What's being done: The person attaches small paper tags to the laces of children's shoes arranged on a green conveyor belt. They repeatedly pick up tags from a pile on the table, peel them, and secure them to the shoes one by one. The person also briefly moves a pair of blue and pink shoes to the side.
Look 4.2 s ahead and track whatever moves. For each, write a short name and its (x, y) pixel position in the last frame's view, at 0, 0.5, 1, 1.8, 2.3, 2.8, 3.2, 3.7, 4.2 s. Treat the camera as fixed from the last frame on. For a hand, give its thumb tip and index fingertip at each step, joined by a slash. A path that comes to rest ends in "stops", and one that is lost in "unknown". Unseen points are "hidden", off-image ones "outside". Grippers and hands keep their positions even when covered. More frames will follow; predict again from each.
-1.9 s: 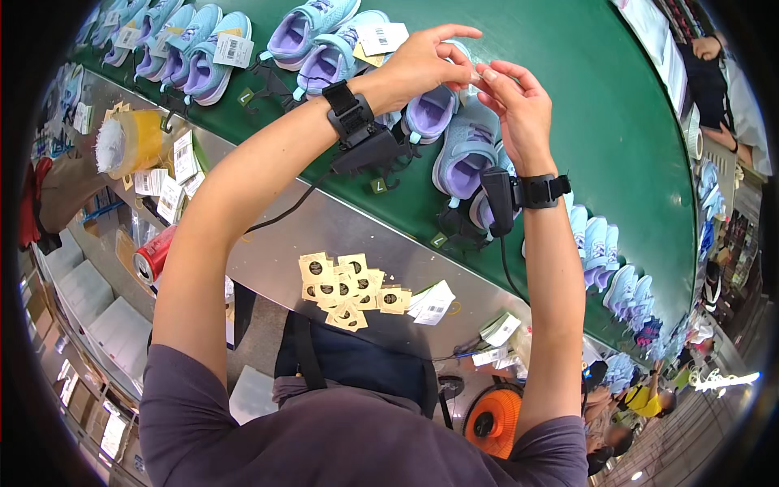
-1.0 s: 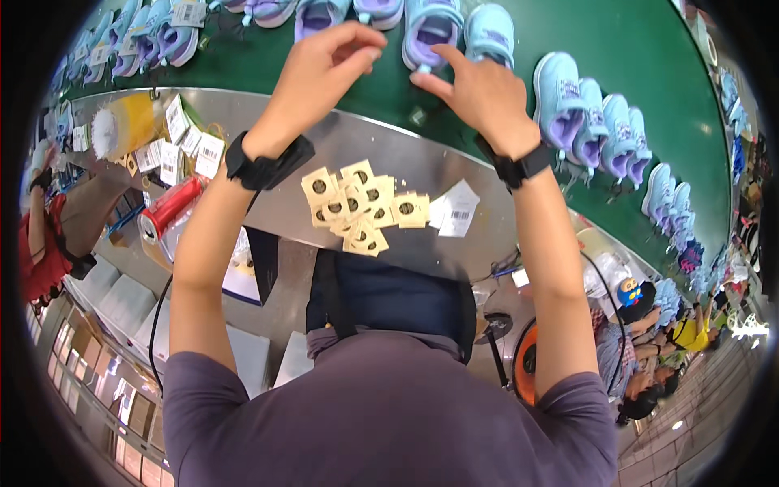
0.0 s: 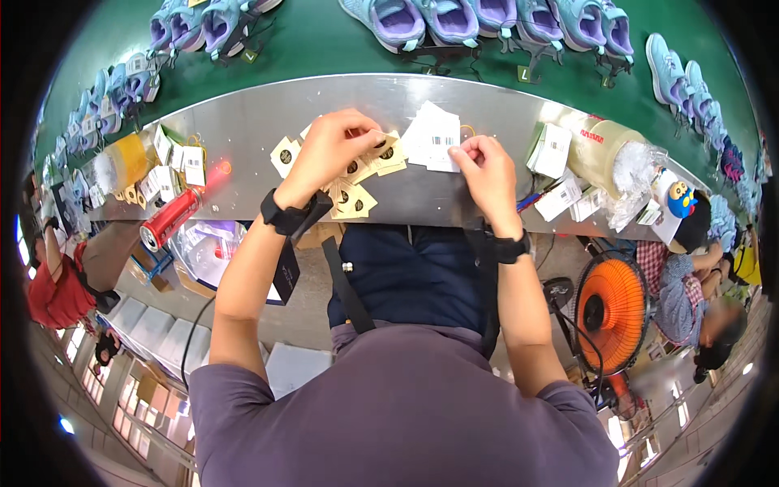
pair of light blue children's shoes: (414, 21) (414, 21) (414, 21) (414, 21) (414, 21) (414, 21) outside outside (309, 7)
white and green barcode tag: (443, 144) (483, 150) (632, 213) (596, 149) (545, 109) (454, 24) (501, 10) (382, 19) hidden
small brown paper tag: (379, 142) (482, 121) (523, 120) (598, 123) (544, 93) (484, 43) hidden hidden hidden
left hand: (378, 137)/(372, 134) (476, 117)/(481, 114) (609, 212)/(624, 210) (597, 139)/(592, 112) (543, 113)/(538, 91) (487, 100)/(496, 83) (410, 56)/(401, 38) outside outside
right hand: (451, 152)/(466, 154) (492, 158)/(497, 162) (647, 206)/(648, 197) (639, 165)/(654, 142) (566, 114)/(581, 77) (507, 75)/(501, 71) (513, 11)/(501, 7) outside outside

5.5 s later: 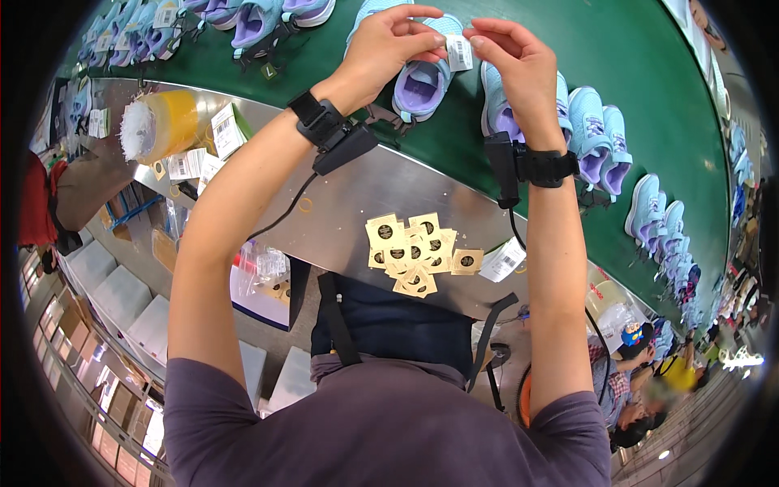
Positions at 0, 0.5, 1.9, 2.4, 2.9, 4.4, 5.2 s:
white and green barcode tag: (459, 52) (446, 56) hidden hidden hidden outside outside
white and green barcode tag: hidden hidden hidden (504, 251) (500, 257) (595, 314) (602, 303)
small brown paper tag: hidden hidden hidden (374, 214) (360, 212) hidden (615, 292)
left hand: (437, 36)/(441, 20) (433, 48)/(429, 12) (591, 151)/(592, 121) (379, 215)/(352, 216) (360, 209)/(353, 198) (585, 318)/(593, 318) (605, 298)/(610, 285)
right hand: (477, 36)/(472, 25) (440, 38)/(439, 26) (604, 218)/(626, 211) (501, 254)/(517, 256) (505, 255)/(513, 258) (615, 339)/(617, 336) (621, 324)/(630, 315)

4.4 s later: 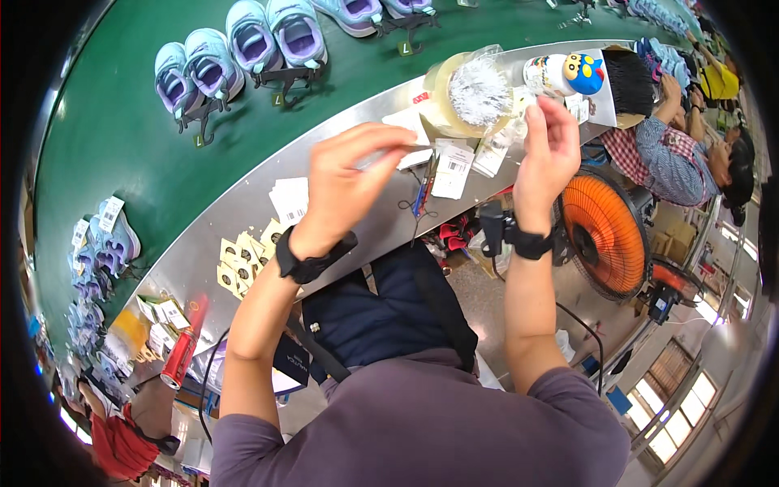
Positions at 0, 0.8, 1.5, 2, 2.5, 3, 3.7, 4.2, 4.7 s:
white and green barcode tag: (408, 129) (367, 116) (274, 106) (221, 82) (235, 76) hidden hidden (165, 73) (171, 81)
small brown paper tag: hidden (368, 85) (304, 80) (260, 81) (218, 55) hidden hidden hidden hidden
left hand: (403, 150)/(409, 138) (362, 108)/(351, 91) (285, 112)/(280, 96) (256, 101)/(244, 88) (205, 74)/(205, 69) (188, 72)/(196, 67) (177, 70)/(179, 67) (147, 80)/(160, 70) (154, 79)/(155, 70)
right hand: (534, 107)/(537, 100) (424, 93)/(406, 68) (301, 97)/(299, 66) (277, 72)/(273, 62) (214, 14)/(215, 21) (225, 18)/(205, 26) (185, 53)/(184, 46) (156, 49)/(159, 54) (156, 65)/(158, 59)

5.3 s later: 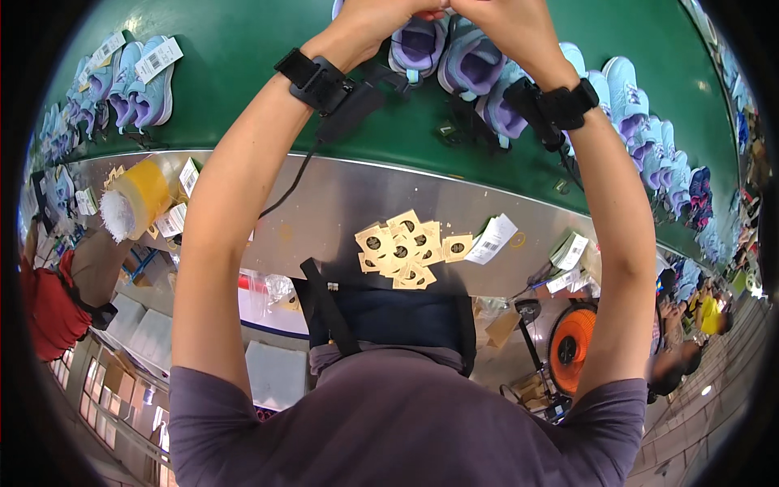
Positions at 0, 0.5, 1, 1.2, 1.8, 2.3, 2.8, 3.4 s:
white and green barcode tag: hidden (499, 240) (499, 242) (509, 248) (532, 273) (611, 309) (630, 301) (632, 300)
small brown paper tag: hidden (374, 240) (373, 238) (374, 239) (533, 256) (594, 273) (635, 286) (636, 276)
left hand: outside (375, 236)/(368, 219) (365, 242)/(373, 226) (355, 233)/(361, 221) (533, 257)/(540, 241) (601, 296)/(608, 292) (625, 287)/(633, 279) (625, 285)/(632, 269)
right hand: outside (533, 216)/(534, 211) (494, 244)/(501, 240) (506, 245)/(507, 239) (531, 272)/(543, 261) (644, 284)/(645, 281) (656, 349)/(660, 346) (632, 286)/(648, 282)

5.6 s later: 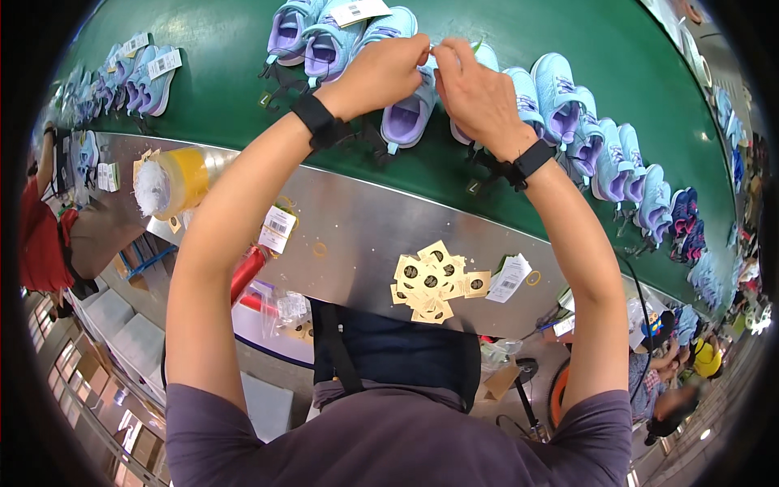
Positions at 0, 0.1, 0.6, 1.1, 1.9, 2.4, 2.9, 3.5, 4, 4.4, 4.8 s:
white and green barcode tag: (472, 51) (461, 58) (419, 84) (410, 82) (389, 82) (362, 72) (337, 63) stops
small brown paper tag: hidden hidden (408, 72) (392, 68) hidden hidden hidden hidden hidden hidden hidden
white and green barcode tag: hidden hidden hidden hidden hidden hidden (497, 282) (510, 293) (600, 322) hidden hidden
small brown paper tag: hidden hidden hidden hidden hidden hidden (410, 266) (489, 266) hidden hidden hidden
left hand: (417, 69)/(417, 63) (407, 59)/(408, 54) (335, 31)/(353, 30) (340, 34)/(353, 24) (373, 66)/(375, 37) (355, 66)/(353, 34) (411, 270)/(413, 256) (486, 263)/(488, 254) (598, 317)/(609, 314) (614, 326)/(622, 328) (619, 322)/(626, 325)
right hand: (443, 77)/(441, 62) (451, 60)/(448, 44) (444, 70)/(438, 63) (400, 84)/(399, 78) (389, 59)/(380, 59) (370, 58)/(375, 58) (506, 282)/(523, 284) (515, 298)/(517, 294) (637, 320)/(641, 316) (642, 311)/(643, 309) (641, 310)/(641, 309)

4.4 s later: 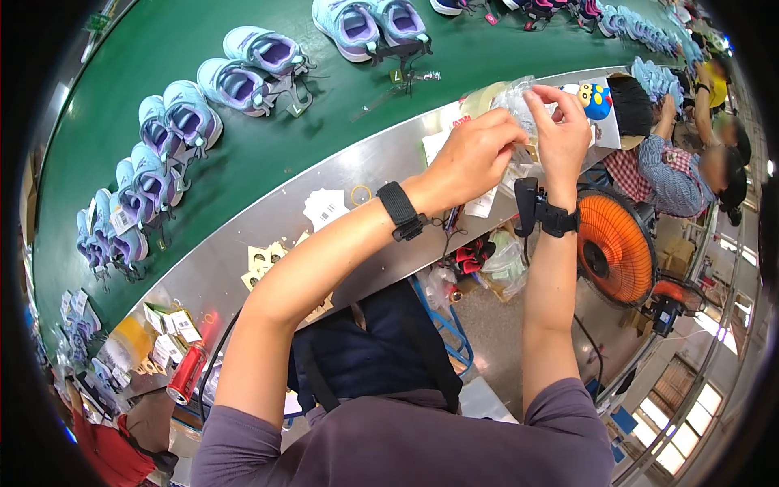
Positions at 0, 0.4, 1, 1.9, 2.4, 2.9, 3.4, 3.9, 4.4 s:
white and green barcode tag: hidden hidden hidden (184, 177) (154, 146) (136, 142) (119, 140) (108, 139) (106, 188)
small brown paper tag: hidden hidden (499, 136) (174, 164) (181, 145) (123, 136) hidden hidden hidden
left hand: (508, 148)/(522, 141) (519, 138)/(532, 131) (479, 143)/(492, 131) (177, 187)/(172, 176) (174, 170)/(162, 162) (128, 172)/(124, 166) (135, 180)/(137, 175) (123, 179)/(122, 175) (98, 195)/(104, 183)
right hand: (537, 95)/(539, 91) (540, 95)/(542, 95) (635, 120)/(632, 111) (194, 161)/(187, 162) (193, 133)/(181, 124) (107, 108)/(104, 115) (135, 147)/(132, 152) (122, 169)/(114, 167) (98, 178)/(99, 176)

